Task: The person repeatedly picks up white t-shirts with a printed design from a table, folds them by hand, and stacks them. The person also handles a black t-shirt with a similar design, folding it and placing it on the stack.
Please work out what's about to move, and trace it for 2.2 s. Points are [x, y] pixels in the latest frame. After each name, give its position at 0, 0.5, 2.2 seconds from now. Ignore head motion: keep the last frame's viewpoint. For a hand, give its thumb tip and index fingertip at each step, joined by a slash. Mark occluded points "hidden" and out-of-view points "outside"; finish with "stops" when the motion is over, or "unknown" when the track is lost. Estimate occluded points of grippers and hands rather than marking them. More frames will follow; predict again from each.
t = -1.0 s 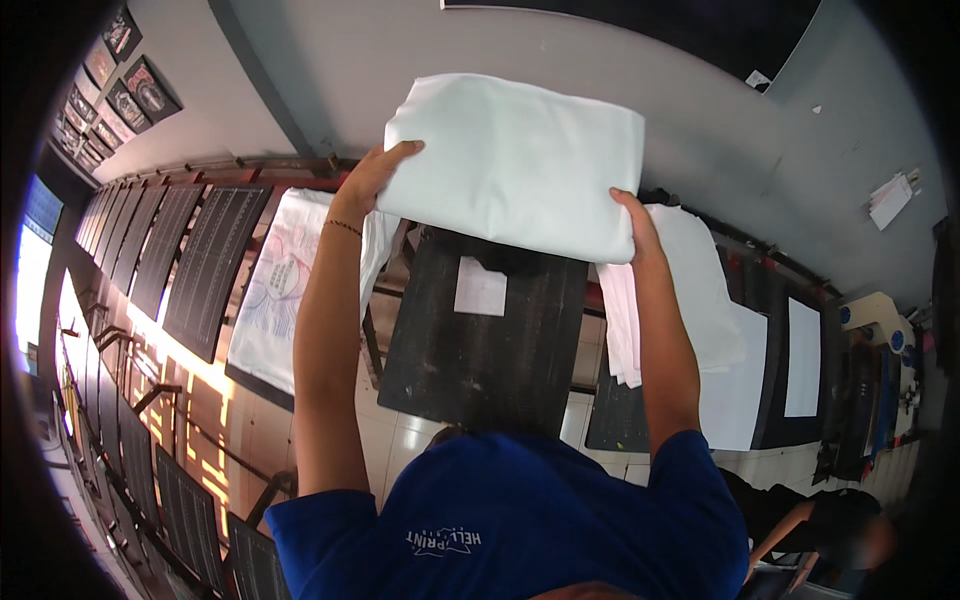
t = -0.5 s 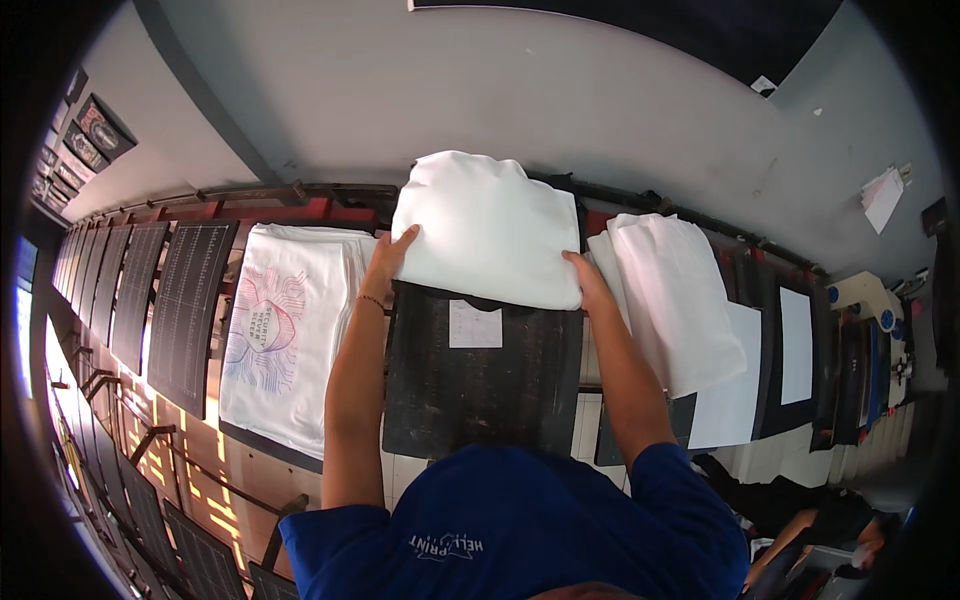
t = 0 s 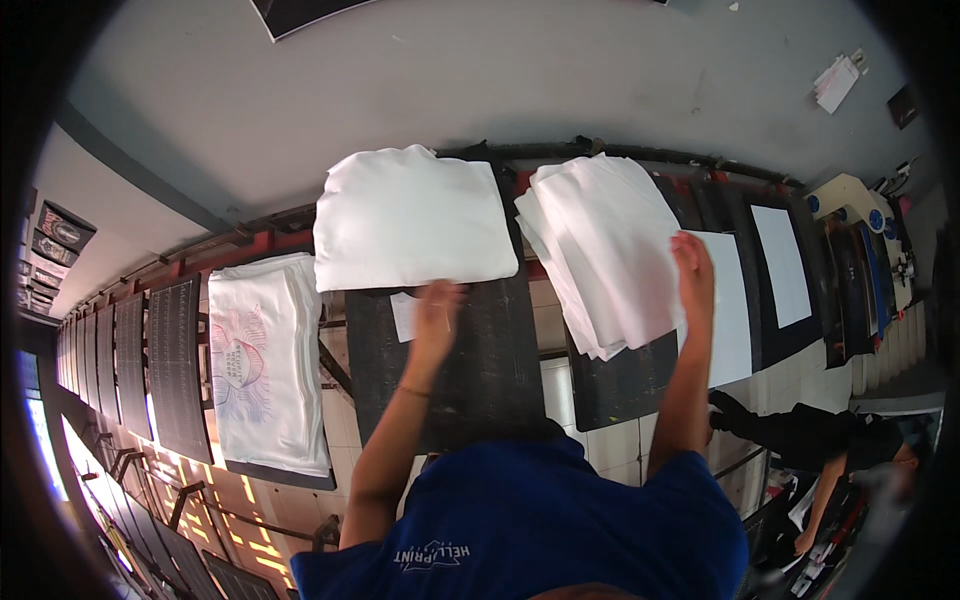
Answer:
loose pile of white t-shirts: [603, 252] [612, 250] [379, 493]
left hand: [452, 292]/[456, 287] [547, 249]/[547, 257] [379, 524]/[375, 513]
right hand: [676, 247]/[677, 234] [662, 218]/[661, 227] [605, 360]/[624, 331]

